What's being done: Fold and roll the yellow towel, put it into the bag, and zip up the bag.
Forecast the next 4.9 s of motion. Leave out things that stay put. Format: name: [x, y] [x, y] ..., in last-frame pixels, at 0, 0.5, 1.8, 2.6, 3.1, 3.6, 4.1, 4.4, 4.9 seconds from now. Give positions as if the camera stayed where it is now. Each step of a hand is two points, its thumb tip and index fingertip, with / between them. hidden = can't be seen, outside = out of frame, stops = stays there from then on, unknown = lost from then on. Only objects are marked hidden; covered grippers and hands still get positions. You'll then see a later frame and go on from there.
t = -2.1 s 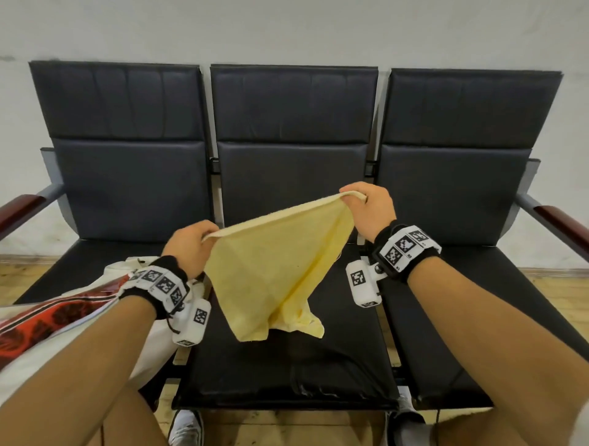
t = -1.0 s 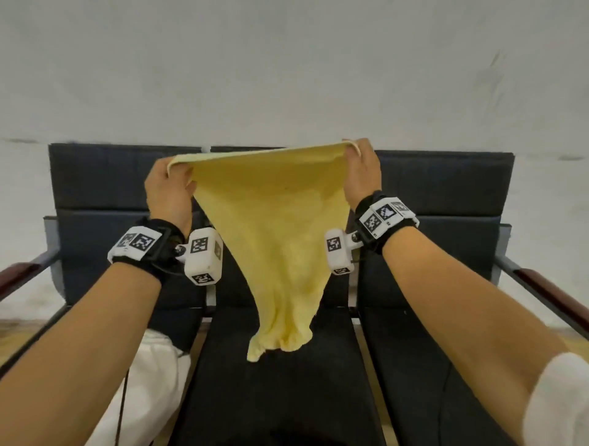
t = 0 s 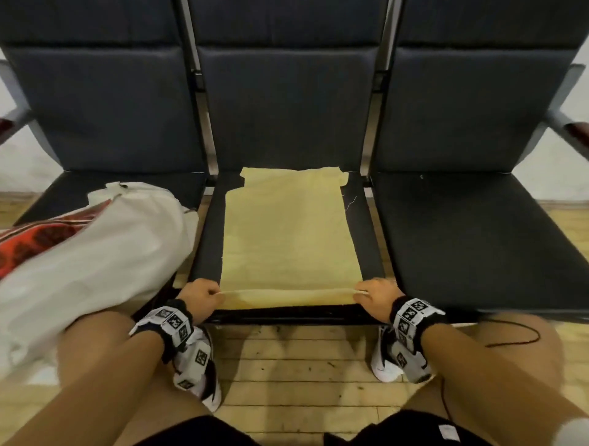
left hand: [222, 295]/[210, 306] [223, 296]/[217, 281] [241, 297]/[244, 287] [236, 299]/[238, 292] [253, 310]/[255, 298] [247, 306]/[252, 287] [253, 302]/[259, 290] [253, 302]/[257, 288] [263, 318]/[262, 304]
right hand: [355, 293]/[363, 303] [354, 284]/[358, 272] [343, 295]/[335, 292] [341, 298]/[327, 288] [335, 300]/[324, 292] [345, 305]/[331, 297] [337, 300]/[322, 292] [344, 306]/[323, 292] [330, 318]/[323, 311]

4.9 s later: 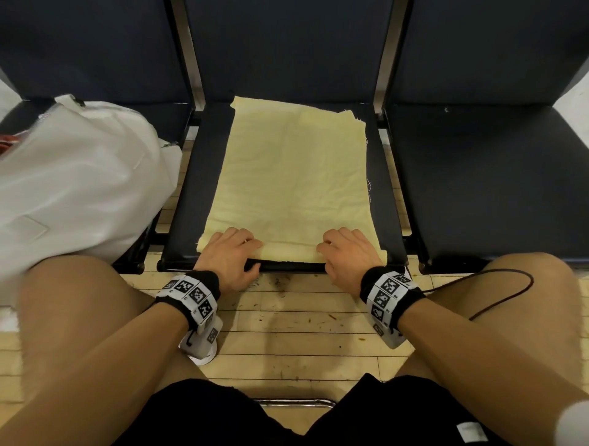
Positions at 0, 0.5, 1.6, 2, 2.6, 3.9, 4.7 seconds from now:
yellow towel: [294, 182] [292, 178] [292, 188] [292, 187] [292, 196] [290, 201] [289, 210]
left hand: [257, 264]/[256, 251] [246, 245]/[250, 239] [243, 243]/[250, 226] [254, 245]/[251, 243] [241, 246]/[248, 235] [250, 242]/[254, 229] [249, 250]/[252, 233]
right hand: [334, 266]/[326, 258] [341, 253]/[331, 240] [342, 246]/[327, 231] [333, 253]/[327, 241] [342, 246]/[331, 238] [333, 242]/[325, 229] [334, 245]/[325, 230]

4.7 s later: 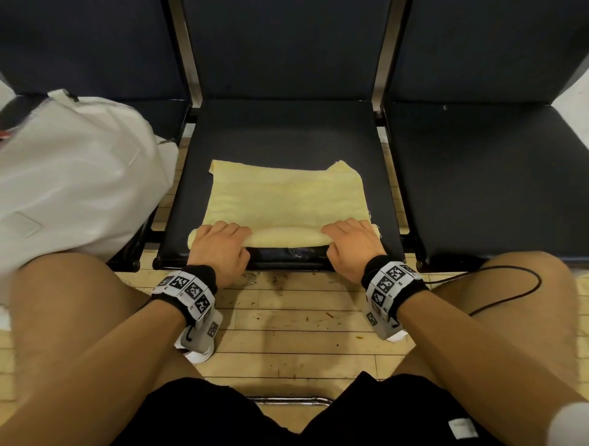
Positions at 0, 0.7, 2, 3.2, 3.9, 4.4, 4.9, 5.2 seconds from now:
yellow towel: [286, 208] [286, 214] [285, 237] [284, 241] [285, 241] [285, 238] [285, 240] [279, 222]
left hand: [246, 248]/[249, 231] [250, 247]/[251, 228] [249, 248]/[252, 231] [265, 259]/[252, 243] [246, 247]/[247, 232] [257, 255]/[247, 230] [246, 256]/[246, 235] [231, 238]/[233, 218]
right hand: [332, 244]/[322, 228] [324, 250]/[319, 233] [328, 242]/[323, 233] [322, 257]/[317, 237] [330, 234]/[326, 225] [319, 249]/[323, 226] [331, 246]/[326, 227] [334, 227]/[324, 209]

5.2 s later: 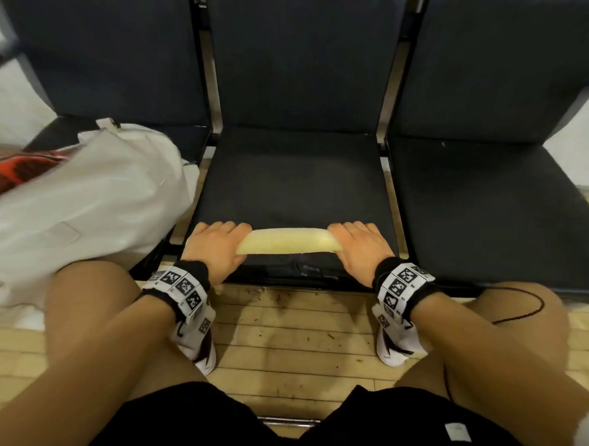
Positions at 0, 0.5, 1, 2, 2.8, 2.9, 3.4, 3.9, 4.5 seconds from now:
yellow towel: [288, 241] [210, 167] outside outside outside outside outside outside outside
white zippered bag: [97, 207] [97, 207] [97, 207] [97, 207] [97, 207] [97, 207] outside [7, 199] outside
left hand: [245, 253]/[247, 235] [175, 180]/[166, 179] [31, 125]/[27, 131] outside [59, 183]/[44, 208] [60, 190]/[54, 200] outside outside outside
right hand: [339, 248]/[331, 231] [261, 160]/[272, 157] [123, 86]/[147, 85] [42, 165]/[28, 160] [73, 174]/[114, 171] [71, 167]/[107, 172] [103, 124]/[104, 124] [115, 153]/[103, 144] [148, 83]/[135, 79]

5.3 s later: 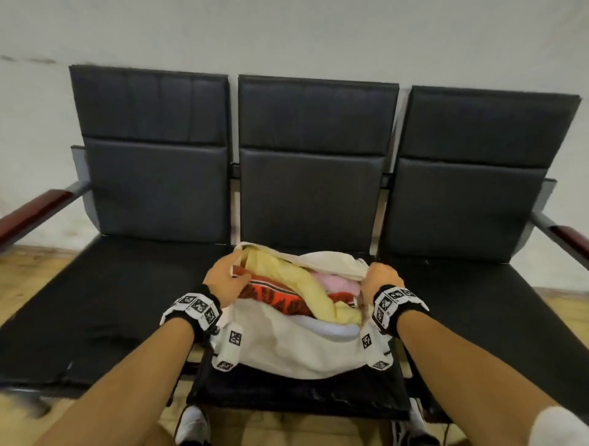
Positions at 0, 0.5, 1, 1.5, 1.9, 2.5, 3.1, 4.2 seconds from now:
white zippered bag: [296, 315] [286, 316] [283, 312] [289, 302] [290, 313] [300, 316] [298, 296] [293, 327]
red patterned cloth: [271, 295] [247, 286] [245, 289] [237, 295] [271, 298] stops
left hand: [251, 274]/[246, 256] [230, 298]/[225, 291] [219, 289]/[225, 284] [203, 300]/[211, 287] [259, 287]/[255, 283] [249, 293]/[243, 266] [210, 258]/[218, 257] [267, 338]/[244, 322]
right hand: [361, 276]/[366, 278] [258, 281]/[259, 269] [251, 293]/[241, 278] [238, 318]/[225, 310] [315, 283]/[311, 281] [360, 287]/[358, 279] [388, 233]/[392, 230] [314, 339]/[319, 310]

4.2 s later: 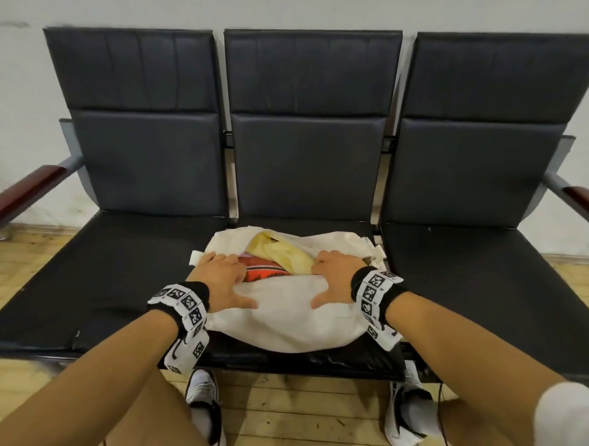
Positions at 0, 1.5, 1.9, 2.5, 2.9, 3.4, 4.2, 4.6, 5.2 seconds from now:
white zippered bag: [287, 294] [276, 308] [275, 263] [283, 277] [282, 275] [281, 274] [287, 275] [279, 270] [276, 269]
left hand: [260, 304]/[238, 289] [248, 273]/[224, 263] [238, 220]/[202, 216] [258, 264]/[246, 236] [286, 270]/[278, 249] [282, 261]/[279, 253] [305, 240]/[302, 226] [360, 246]/[361, 251] [362, 249]/[365, 239]
right hand: [308, 305]/[314, 277] [305, 274]/[328, 276] [310, 209]/[345, 215] [318, 265]/[326, 227] [305, 273]/[301, 251] [301, 264]/[303, 256] [377, 249]/[369, 231] [368, 245]/[365, 250] [372, 240]/[370, 244]

